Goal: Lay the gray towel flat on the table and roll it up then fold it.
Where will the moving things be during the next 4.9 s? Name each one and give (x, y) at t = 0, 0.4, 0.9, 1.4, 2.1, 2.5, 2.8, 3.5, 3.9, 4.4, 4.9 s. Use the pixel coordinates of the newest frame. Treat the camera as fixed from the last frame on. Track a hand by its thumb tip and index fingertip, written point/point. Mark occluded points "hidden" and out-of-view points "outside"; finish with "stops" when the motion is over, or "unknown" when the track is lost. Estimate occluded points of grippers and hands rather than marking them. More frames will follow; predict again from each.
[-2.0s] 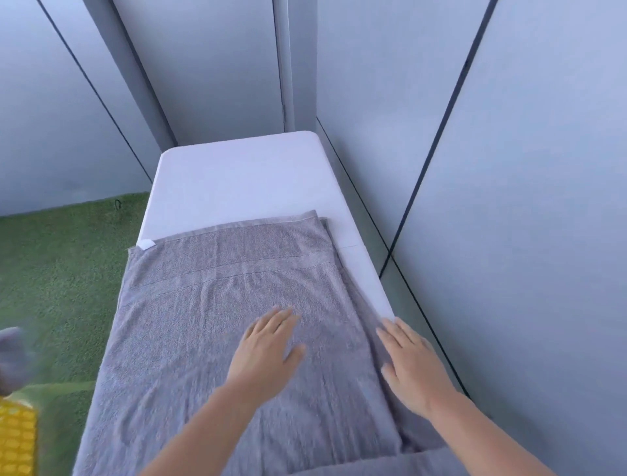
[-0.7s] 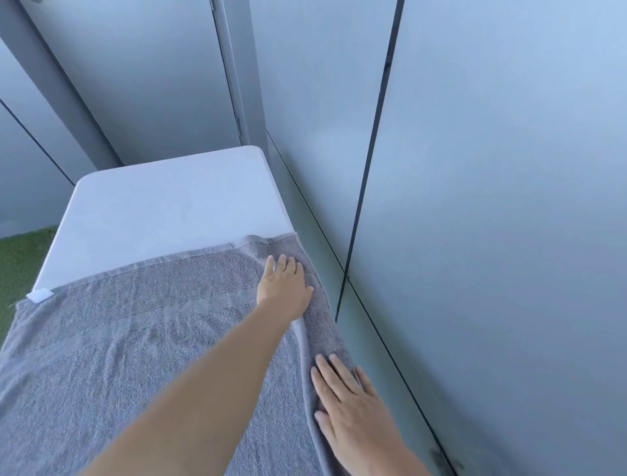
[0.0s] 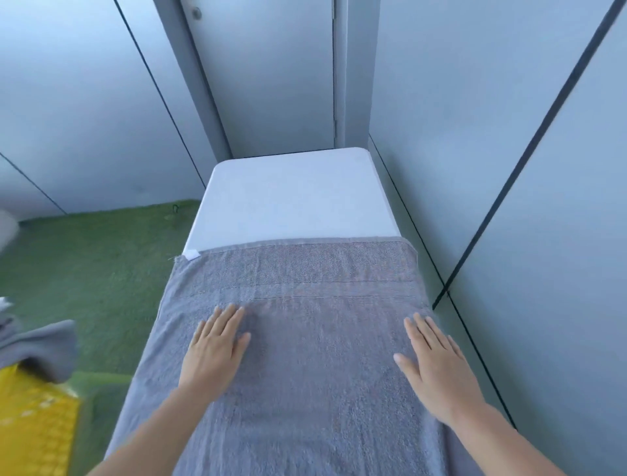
gray towel: (304, 368) (298, 351) (290, 351) (286, 389) (276, 450) outside outside outside (276, 469) (278, 469) (280, 450)
left hand: (245, 332)/(240, 308) (225, 298)/(209, 273) (202, 302)/(184, 278) (251, 433)/(246, 382) outside outside outside outside outside outside outside
right hand: (401, 353)/(410, 317) (374, 294)/(389, 266) (351, 293)/(366, 265) (318, 423)/(326, 374) outside outside outside outside outside outside outside

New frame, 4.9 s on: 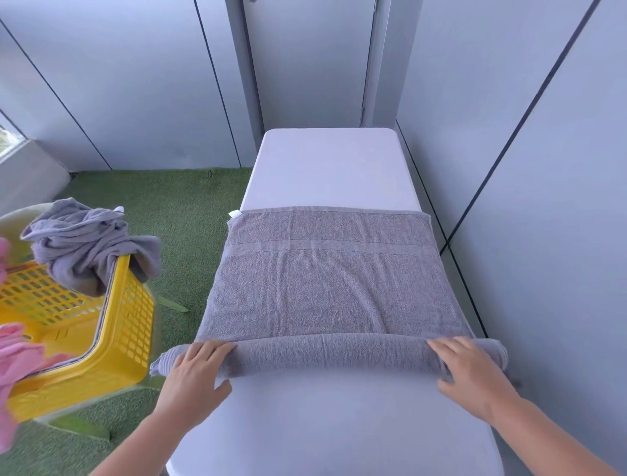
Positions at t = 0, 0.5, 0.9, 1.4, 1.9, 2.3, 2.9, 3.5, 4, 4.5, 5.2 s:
gray towel: (331, 299) (330, 305) (329, 302) (330, 311) (329, 307) (329, 315) (331, 316) (330, 312) (330, 319) stops
left hand: (225, 389)/(232, 355) (215, 377)/(223, 358) (225, 384)/(231, 348) (217, 369)/(224, 358) (225, 380)/(233, 354) (221, 371)/(228, 351) (229, 364)/(233, 357) (235, 373)/(240, 342) (226, 355)/(235, 336) (237, 359)/(239, 343) (234, 357)/(238, 326)
right hand: (446, 385)/(431, 349) (443, 364)/(433, 342) (450, 379)/(438, 346) (443, 360)/(436, 359) (441, 373)/(432, 357) (444, 351)/(434, 351) (429, 351)/(421, 348) (432, 367)/(419, 338) (430, 340)/(419, 328) (423, 350)/(421, 346) (423, 351)/(415, 322)

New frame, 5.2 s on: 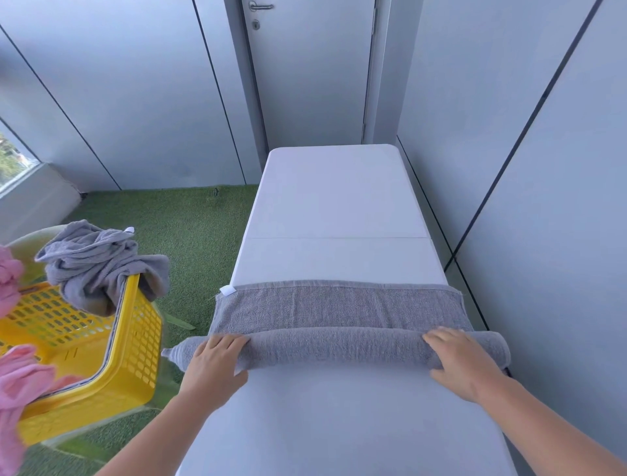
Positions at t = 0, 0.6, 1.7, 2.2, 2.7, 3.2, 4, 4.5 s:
gray towel: (338, 336) (339, 343) (339, 335) (340, 347) (342, 328) (340, 326) (335, 357) (287, 396)
left hand: (243, 377)/(247, 345) (237, 355)/(243, 346) (243, 356)/(251, 335) (247, 342)/(245, 348) (312, 344)/(309, 310) (262, 343)/(258, 312) (329, 344)/(331, 381) (270, 446)/(257, 369)
right hand: (434, 369)/(424, 339) (438, 343)/(428, 344) (436, 342)/(421, 324) (432, 338)/(431, 343) (386, 343)/(384, 310) (412, 339)/(411, 311) (320, 390)/(346, 326) (305, 423)/(275, 364)

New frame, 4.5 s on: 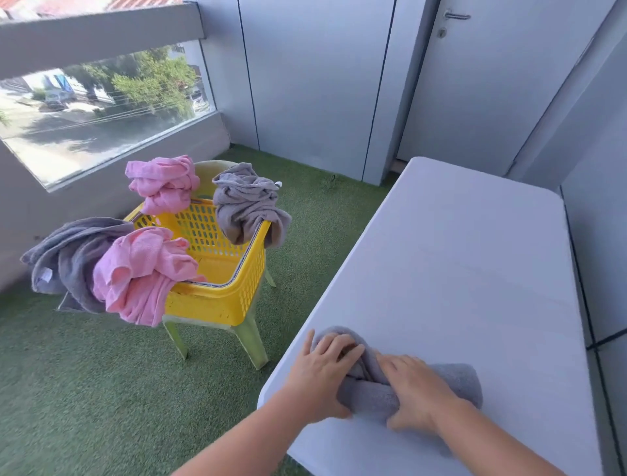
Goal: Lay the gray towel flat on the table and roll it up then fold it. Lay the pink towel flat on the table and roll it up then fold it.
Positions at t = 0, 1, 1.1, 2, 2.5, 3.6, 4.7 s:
gray towel: (377, 385) (223, 273) (205, 248) (200, 237) (225, 264) stops
pink towel: (145, 273) (145, 273) (145, 273) (145, 273) (145, 273) (154, 262) (174, 225)
left hand: (350, 418)/(360, 347) (197, 273)/(214, 250) (181, 248)/(198, 227) (190, 231)/(203, 233) (226, 253)/(221, 252) (177, 221)/(172, 235) (193, 213)/(209, 204)
right hand: (388, 419)/(373, 351) (245, 301)/(260, 259) (226, 273)/(242, 236) (198, 235)/(216, 248) (218, 272)/(253, 265) (165, 235)/(181, 237) (211, 209)/(217, 203)

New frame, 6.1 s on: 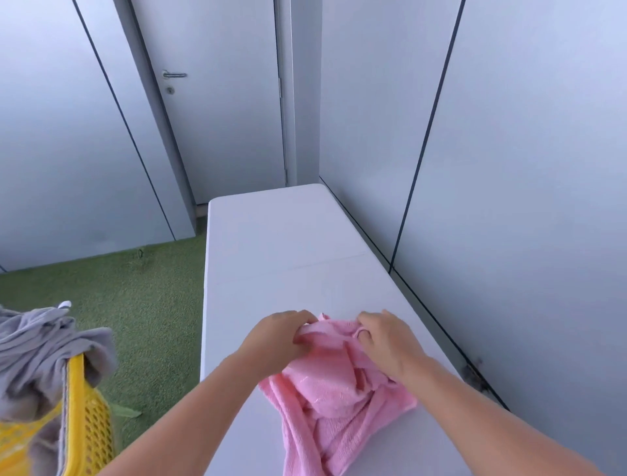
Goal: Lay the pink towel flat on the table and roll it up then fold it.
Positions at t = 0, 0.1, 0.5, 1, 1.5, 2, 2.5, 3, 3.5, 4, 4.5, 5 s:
pink towel: (333, 388) (336, 382) (354, 367) (357, 388) (308, 232) (284, 138) (295, 234) (300, 279) (319, 326) (325, 337) (325, 337) (319, 336)
left hand: (305, 345)/(317, 329) (280, 343)/(291, 338) (238, 336)/(237, 341) (337, 405)/(328, 418) (254, 214)/(250, 215) (154, 115)/(168, 111) (182, 296)/(192, 293) (165, 424)/(167, 410) outside outside outside (257, 420)/(253, 390)
right hand: (368, 330)/(368, 336) (390, 313)/(392, 318) (462, 285)/(465, 292) (405, 378)/(398, 371) (361, 190)/(361, 189) (395, 101)/(393, 101) (400, 249)/(397, 246) (454, 342)/(441, 335) (518, 434)/(495, 414) (492, 460)/(471, 428) (450, 430)/(442, 404) (388, 385)/(383, 361)

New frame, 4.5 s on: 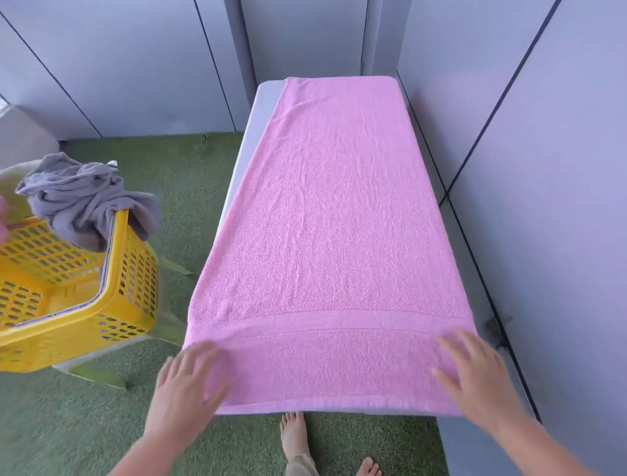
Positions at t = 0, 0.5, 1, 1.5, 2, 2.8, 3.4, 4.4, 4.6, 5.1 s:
pink towel: (333, 245) (331, 243) (330, 210) (327, 180) (328, 175) (315, 171) (326, 190) (331, 196) stops
left hand: (229, 381)/(221, 355) (248, 299)/(252, 275) (228, 240)/(221, 242) (236, 251)/(234, 249) (242, 234)/(239, 241) (190, 241)/(193, 241) (233, 167)/(234, 165) (248, 180)/(239, 169) (313, 216)/(317, 200) (301, 303)/(308, 278)
right hand: (434, 367)/(438, 342) (385, 307)/(390, 284) (327, 252)/(328, 252) (240, 225)/(230, 231) (257, 207)/(252, 209) (245, 195)/(237, 180) (381, 203)/(384, 186) (394, 184)/(408, 176) (333, 218)/(334, 203) (349, 300)/(344, 275)

